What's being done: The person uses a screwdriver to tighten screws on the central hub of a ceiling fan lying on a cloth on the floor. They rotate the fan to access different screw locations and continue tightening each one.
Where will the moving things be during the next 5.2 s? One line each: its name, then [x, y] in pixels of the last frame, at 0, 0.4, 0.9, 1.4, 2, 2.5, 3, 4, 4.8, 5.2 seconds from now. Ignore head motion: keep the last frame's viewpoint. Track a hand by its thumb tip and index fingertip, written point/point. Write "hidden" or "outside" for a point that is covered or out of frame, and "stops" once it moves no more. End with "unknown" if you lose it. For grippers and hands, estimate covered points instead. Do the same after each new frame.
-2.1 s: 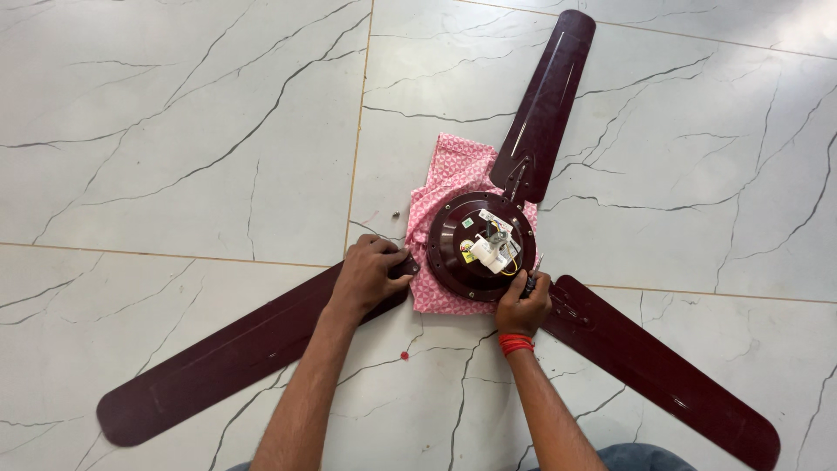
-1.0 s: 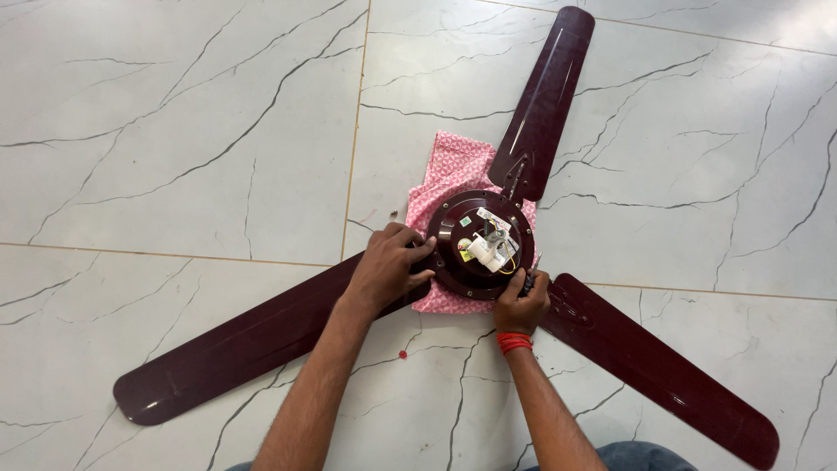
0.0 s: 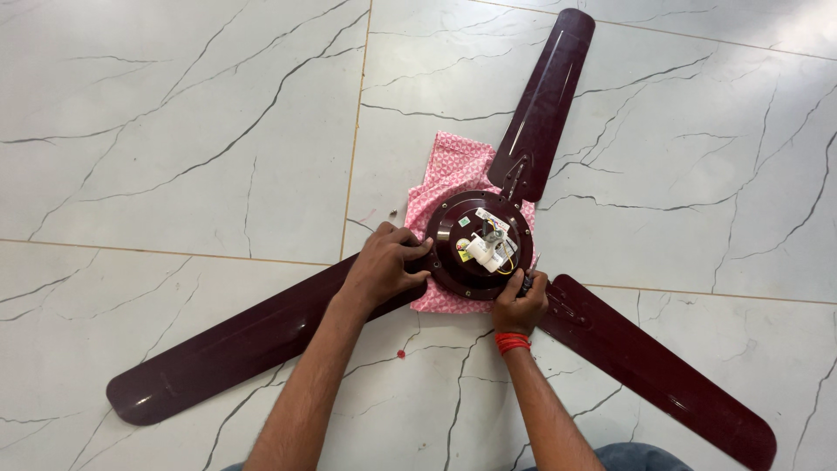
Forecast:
maroon fan blade: [256, 338] [258, 316] [265, 312] [267, 307] [267, 307] [267, 307] [267, 307] [267, 307] [267, 307] [281, 305]
small metal screw: [392, 213] [392, 213] [392, 213] hidden hidden [430, 247] [435, 249] [436, 256] [447, 256] [447, 256]
left hand: [425, 277]/[432, 244] [424, 276]/[435, 243] [430, 287]/[432, 243] [408, 220]/[406, 201] [392, 211]/[398, 208] [429, 257]/[430, 245] [425, 262]/[435, 247] [438, 265]/[440, 258] [439, 293]/[435, 258] [395, 279]/[362, 242]

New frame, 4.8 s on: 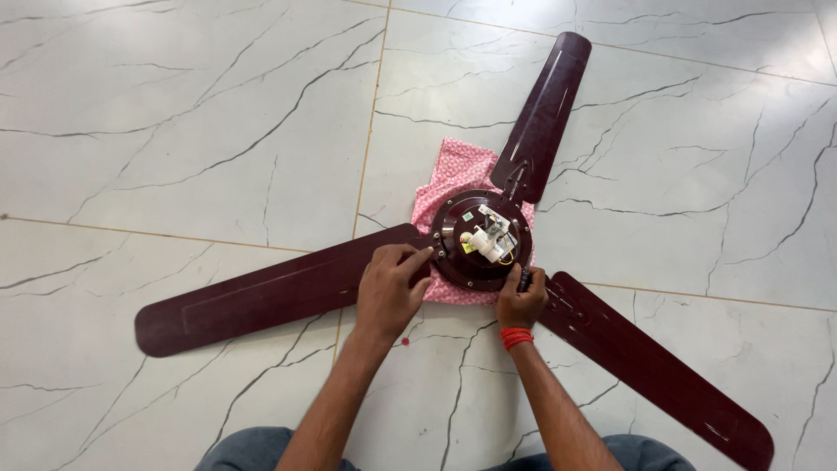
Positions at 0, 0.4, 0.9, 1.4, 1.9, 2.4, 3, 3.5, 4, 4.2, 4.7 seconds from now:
maroon fan blade: [280, 293] [285, 294] [288, 287] [286, 289] [280, 285] [264, 284] stops
clear screwdriver with red cap: [524, 279] [526, 273] [523, 273] [526, 271] [529, 273] [490, 301] [486, 252] [471, 238] [464, 239] [467, 238] [458, 236]
left hand: [432, 283]/[429, 249] [392, 270]/[361, 235] [391, 287]/[394, 295] [359, 278]/[351, 278] [358, 274]/[349, 274] [359, 273]/[353, 290] [361, 277]/[353, 279] [361, 275]/[356, 287] stops
right hand: [517, 264]/[521, 277] [518, 262]/[524, 273] [516, 261]/[521, 270] [518, 262]/[522, 272] [518, 261]/[522, 270] [477, 295]/[486, 292] [483, 257]/[491, 238] [462, 246]/[476, 216] [455, 246]/[468, 220] [458, 246]/[472, 217] [453, 246]/[462, 217]

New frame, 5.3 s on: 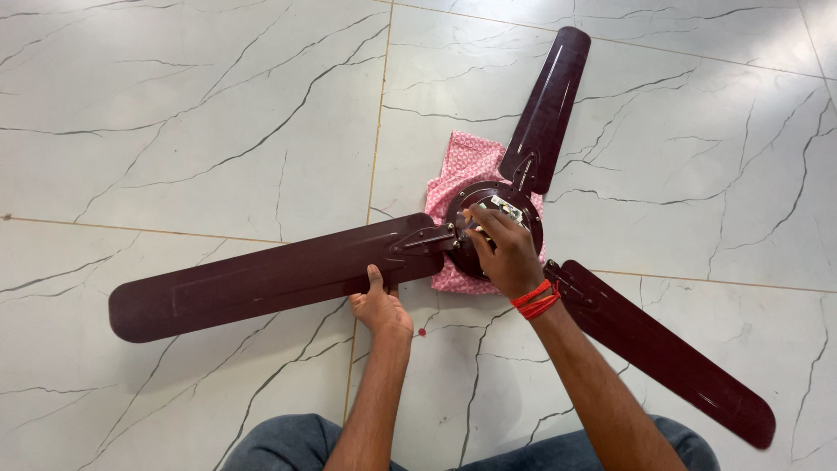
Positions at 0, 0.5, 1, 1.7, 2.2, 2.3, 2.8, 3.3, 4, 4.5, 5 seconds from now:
clear screwdriver with red cap: [466, 220] [466, 220] [463, 224] [468, 221] [467, 207] stops
right hand: [465, 232]/[466, 207] [465, 231]/[461, 208] [461, 235]/[462, 214] [464, 226]/[471, 199] [465, 211]/[470, 179] [466, 213]/[470, 180] [453, 211]/[462, 183] [456, 209]/[460, 181] [447, 215]/[454, 189] [456, 216]/[467, 171] [457, 214]/[458, 175]

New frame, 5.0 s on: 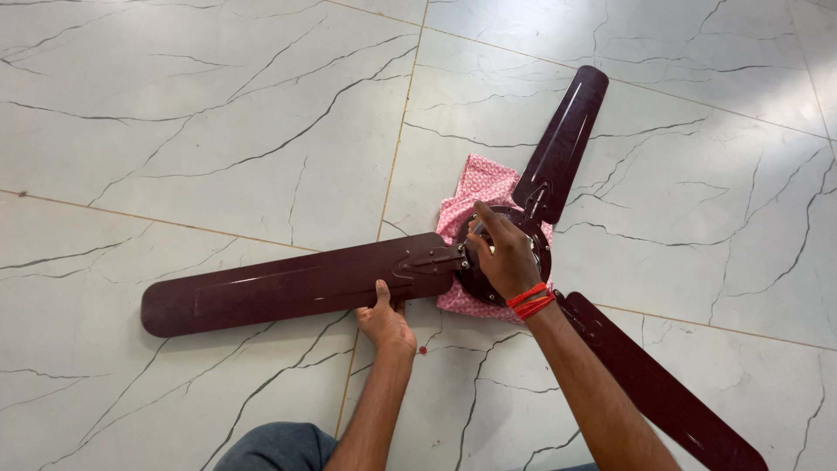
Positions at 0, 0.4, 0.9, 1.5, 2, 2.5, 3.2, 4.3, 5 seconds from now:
maroon fan blade: [299, 285] [288, 275] [290, 275] [290, 276] [290, 273] [291, 274] [291, 277] [317, 280] [319, 284]
clear screwdriver with red cap: [473, 230] [478, 230] [495, 231] [490, 245] [480, 243] [476, 241] [477, 246] [575, 336] [587, 304]
left hand: [382, 282]/[373, 282] [383, 279]/[375, 285] [383, 277]/[373, 292] [383, 277]/[373, 286] [384, 277]/[374, 293] [383, 277]/[372, 281] [384, 278]/[375, 289] [385, 280]/[374, 280] [479, 349]/[473, 326]
right hand: [467, 237]/[473, 200] [470, 235]/[477, 200] [483, 233]/[499, 198] [483, 255]/[493, 223] [473, 254]/[480, 223] [465, 251]/[468, 220] [462, 256]/[474, 231] [574, 328]/[569, 329] [560, 311]/[568, 303]

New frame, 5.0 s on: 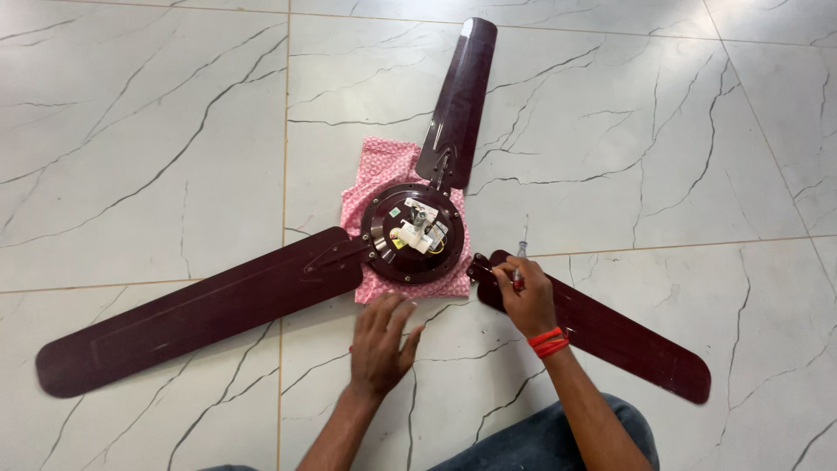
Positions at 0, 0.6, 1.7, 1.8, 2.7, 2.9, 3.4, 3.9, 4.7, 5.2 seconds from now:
maroon fan blade: [599, 328] [602, 324] [605, 335] [607, 336] [610, 329] [606, 325] [591, 316] [582, 305] [579, 306] [583, 319]
clear screwdriver with red cap: [521, 259] [500, 245] [503, 247] [503, 248] [513, 241] [512, 239] [496, 236] [491, 238] [486, 250] [478, 258]
left hand: [419, 331]/[409, 309] [469, 336]/[470, 304] [477, 302]/[471, 285] [477, 304]/[471, 286] [475, 313]/[484, 298] [472, 315]/[477, 302] [454, 298]/[453, 290] [448, 296]/[446, 288] [418, 295]/[394, 261] [415, 309]/[365, 233]
right hand: [497, 272]/[503, 262] [479, 288]/[487, 259] [484, 296]/[491, 259] [484, 295]/[492, 258] [491, 289]/[501, 251] [488, 286]/[498, 257] [473, 281]/[483, 249] [466, 286]/[475, 251] [465, 278]/[472, 267] [434, 309]/[455, 275]

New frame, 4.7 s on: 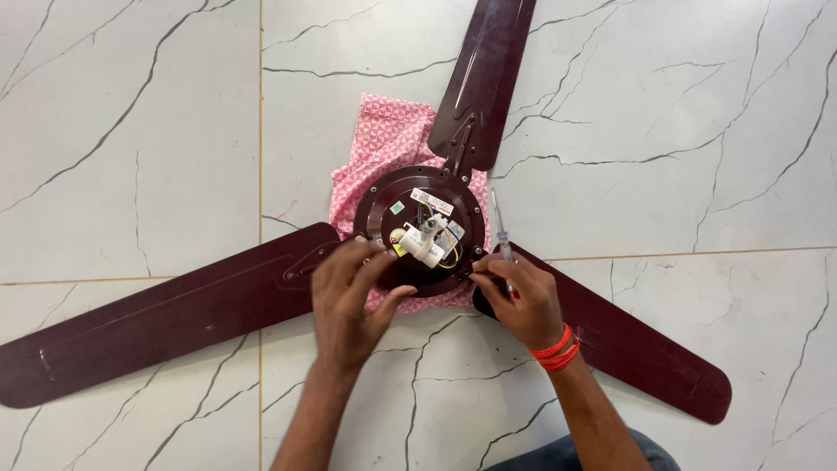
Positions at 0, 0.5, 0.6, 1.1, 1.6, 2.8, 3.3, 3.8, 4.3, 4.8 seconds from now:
clear screwdriver with red cap: [504, 246] [492, 252] [485, 258] [498, 244] [541, 227] [559, 211] [563, 210] [539, 215] [498, 231] [491, 236]
left hand: [416, 293]/[388, 253] [411, 305]/[353, 214] [413, 304]/[353, 214] [416, 304]/[362, 223] [416, 306]/[364, 224] [487, 326]/[476, 290] [488, 328]/[477, 288] [489, 327]/[473, 288] [480, 351]/[458, 287] [469, 326]/[467, 288]
right hand: [474, 276]/[485, 266] [433, 306]/[462, 272] [428, 308]/[457, 275] [435, 303]/[468, 262] [466, 280]/[509, 240] [504, 260]/[536, 224] [504, 263]/[540, 225] [503, 246]/[514, 234] [478, 267]/[482, 255] [475, 267]/[479, 259]

